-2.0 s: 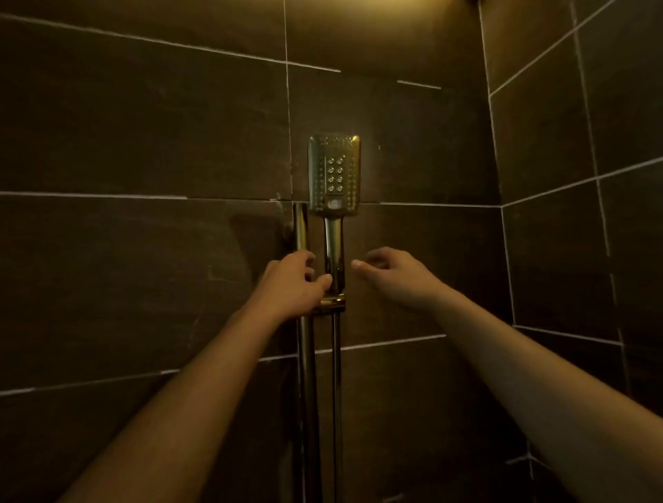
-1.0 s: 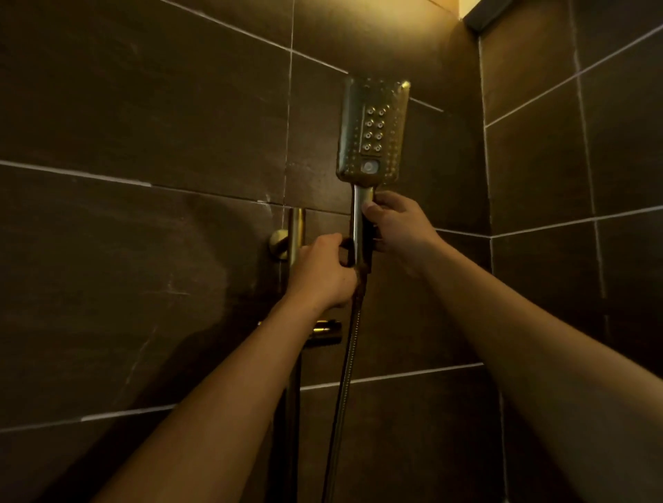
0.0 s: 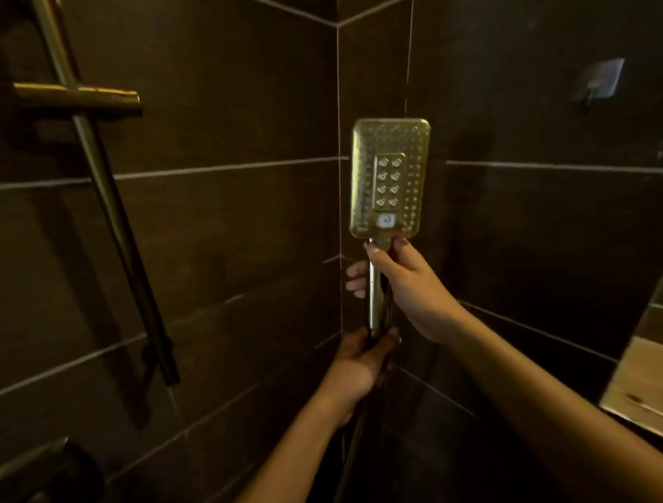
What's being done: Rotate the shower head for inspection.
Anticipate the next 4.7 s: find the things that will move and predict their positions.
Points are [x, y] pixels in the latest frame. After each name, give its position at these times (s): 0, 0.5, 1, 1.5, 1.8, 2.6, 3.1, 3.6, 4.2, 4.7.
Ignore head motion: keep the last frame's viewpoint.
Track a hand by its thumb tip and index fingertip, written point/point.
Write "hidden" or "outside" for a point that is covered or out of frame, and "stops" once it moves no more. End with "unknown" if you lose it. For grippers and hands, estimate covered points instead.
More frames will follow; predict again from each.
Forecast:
rectangular metal shower head: [386, 215] [434, 353] [452, 370] [392, 376] [346, 375] [312, 378] [330, 371] [323, 374] [298, 371] [299, 374]
flexible metal shower hose: [355, 441] outside outside outside outside outside outside outside outside outside
left hand: [395, 333]/[397, 342] [446, 464]/[430, 459] [444, 489]/[433, 487] [391, 482]/[360, 463] [386, 491]/[366, 478] [357, 475]/[336, 483] [354, 467]/[339, 468] [358, 469]/[339, 466] [345, 459]/[332, 478] [357, 485]/[339, 487]
right hand: [370, 250]/[360, 245] [406, 378]/[399, 378] [393, 384]/[406, 404] [355, 394]/[353, 393] [353, 392]/[329, 391] [331, 406]/[320, 395] [321, 408]/[321, 386] [329, 403]/[310, 403] [301, 407]/[303, 404] [318, 412]/[301, 395]

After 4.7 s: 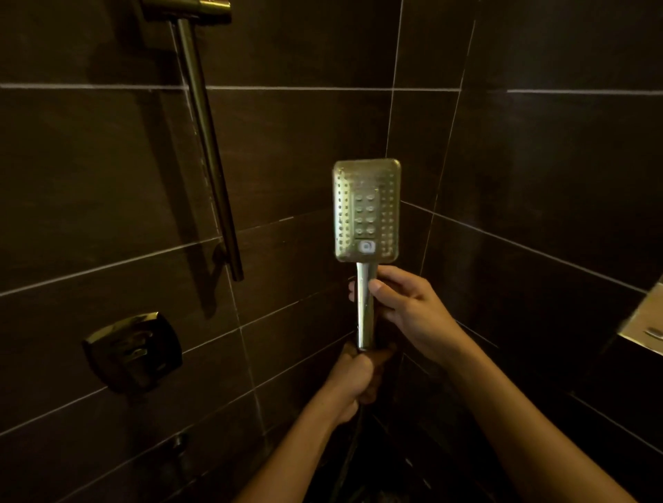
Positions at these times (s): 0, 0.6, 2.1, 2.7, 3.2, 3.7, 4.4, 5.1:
rectangular metal shower head: [367, 241] [375, 248] [380, 244] [378, 250] [366, 246] [369, 248] [386, 248] [373, 247]
left hand: [395, 349]/[378, 353] [390, 340]/[371, 345] [386, 337]/[368, 338] [393, 347]/[375, 353] [399, 345]/[384, 351] [395, 358]/[375, 364] [393, 356]/[383, 362] [397, 369]/[382, 368]

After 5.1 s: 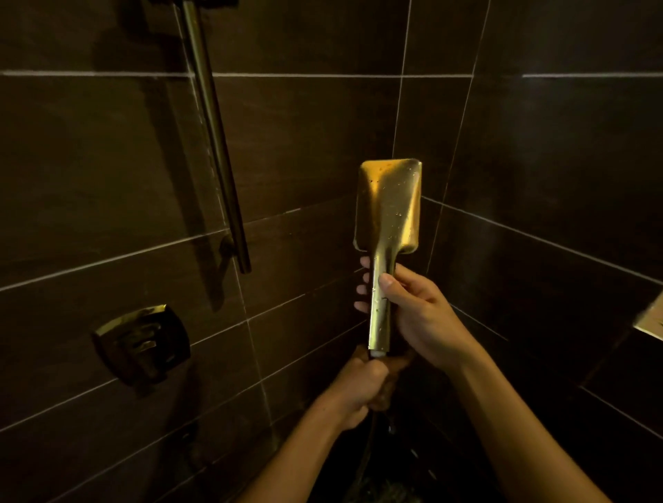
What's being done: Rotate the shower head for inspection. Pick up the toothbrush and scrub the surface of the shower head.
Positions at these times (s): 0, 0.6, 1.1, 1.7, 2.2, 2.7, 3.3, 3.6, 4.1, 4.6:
rectangular metal shower head: [386, 238] [385, 231] [400, 206] [406, 200] [387, 155] hidden hidden hidden [374, 151] [388, 198]
flexible metal shower hose: [367, 454] [334, 443] [342, 409] [310, 351] [313, 207] hidden hidden hidden [244, 205] [244, 205]
left hand: [409, 362]/[395, 360] [390, 323]/[381, 338] [390, 305]/[389, 321] [347, 276]/[349, 250] [327, 118]/[318, 109] unknown
right hand: [382, 279]/[364, 260] [364, 268]/[370, 273] [389, 245]/[383, 231] [403, 227]/[393, 217] [382, 184]/[373, 172] unknown

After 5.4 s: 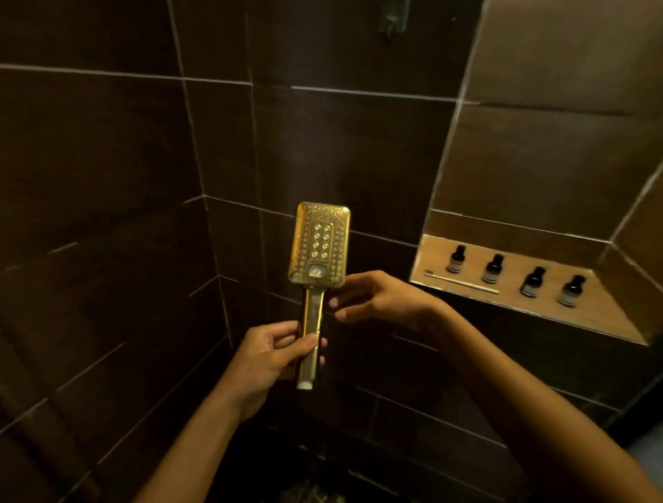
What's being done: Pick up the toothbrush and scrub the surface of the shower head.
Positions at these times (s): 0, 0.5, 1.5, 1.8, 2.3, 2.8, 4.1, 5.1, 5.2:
rectangular metal shower head: [317, 268] [403, 271] [378, 300] [339, 319] [265, 353] [252, 366] [259, 371] [253, 364] [251, 364]
white toothbrush: [462, 283] [453, 282] [451, 264] [379, 275] [288, 365] [272, 374] [294, 319] [279, 356] [278, 350]
left hand: [315, 338]/[320, 332] [406, 340]/[395, 315] [392, 335]/[391, 339] [346, 347]/[348, 365] [265, 386]/[266, 411] [251, 399]/[253, 426] [258, 399]/[259, 423] [253, 392]/[256, 415] [250, 392]/[253, 417]
right hand: [341, 315]/[329, 294] [476, 292]/[469, 272] [468, 273]/[456, 272] [401, 293]/[393, 292] [299, 368]/[301, 378] [278, 384]/[281, 387] [300, 329]/[308, 340] [285, 356]/[296, 366] [283, 354]/[294, 364]

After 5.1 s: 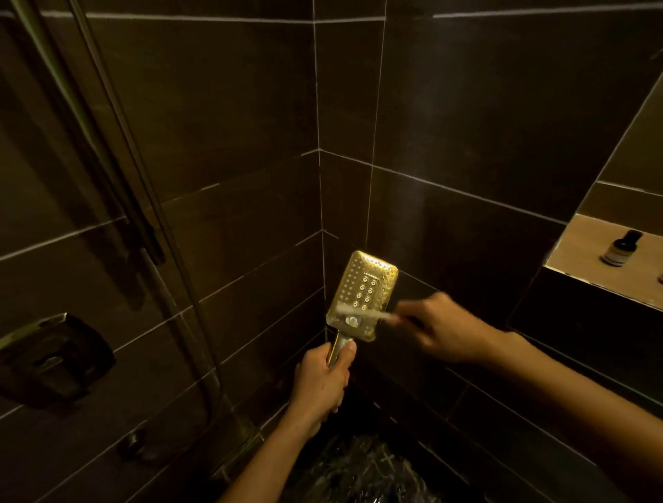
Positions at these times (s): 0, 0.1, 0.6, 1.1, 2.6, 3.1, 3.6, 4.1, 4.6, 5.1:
rectangular metal shower head: [355, 316] [353, 316] [350, 318] [353, 325] [361, 334] stops
white toothbrush: [378, 315] [378, 310] [380, 299] [392, 285] [417, 287] [405, 287] [386, 318] [401, 320] [414, 303] [425, 292]
left hand: [353, 343]/[353, 364] [350, 342]/[350, 365] [347, 344]/[347, 368] [352, 351]/[350, 376] [360, 361]/[360, 386] [357, 359]/[354, 384] [354, 361]/[352, 384] [355, 358]/[354, 384] [359, 360]/[359, 384] [363, 363]/[362, 388]
right hand: [389, 317]/[398, 329] [388, 314]/[397, 326] [388, 304]/[394, 318] [397, 289]/[406, 306] [427, 297]/[428, 308] [413, 294]/[419, 306] [398, 322]/[399, 329] [415, 323]/[421, 335] [427, 311]/[430, 323] [440, 302]/[442, 317]

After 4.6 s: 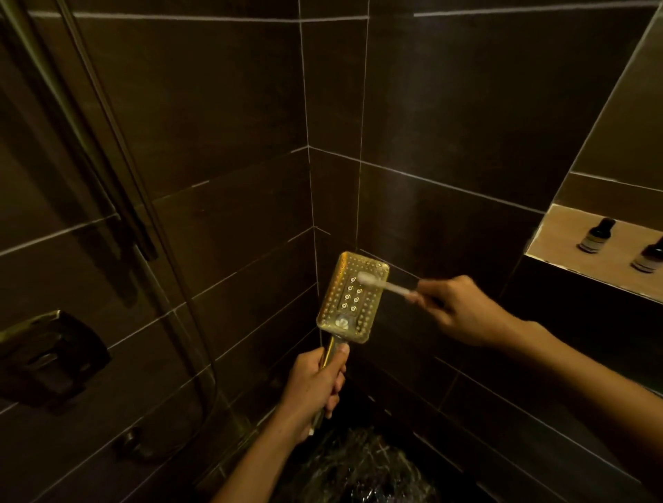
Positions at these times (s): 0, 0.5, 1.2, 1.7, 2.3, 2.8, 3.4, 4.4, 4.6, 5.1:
rectangular metal shower head: [344, 318] [344, 319] [350, 317] [361, 318] [365, 318] [363, 323] [364, 326] [365, 331] [363, 330] [365, 338]
white toothbrush: [398, 289] [408, 278] [399, 322] [426, 279] [427, 275] [419, 279] [408, 289] [398, 296] [381, 341] [403, 314]
left hand: [347, 345]/[347, 368] [351, 347]/[350, 371] [357, 347]/[357, 370] [367, 347]/[366, 372] [370, 344]/[367, 370] [366, 351]/[365, 375] [366, 353]/[363, 379] [364, 357]/[362, 384] [364, 359]/[362, 385] [366, 366]/[366, 393]
right hand: [410, 296]/[414, 308] [421, 287]/[425, 302] [412, 325]/[418, 338] [437, 291]/[443, 307] [440, 286]/[443, 300] [429, 291]/[432, 304] [420, 297]/[425, 310] [407, 303]/[411, 313] [392, 344]/[395, 353] [418, 319]/[427, 332]

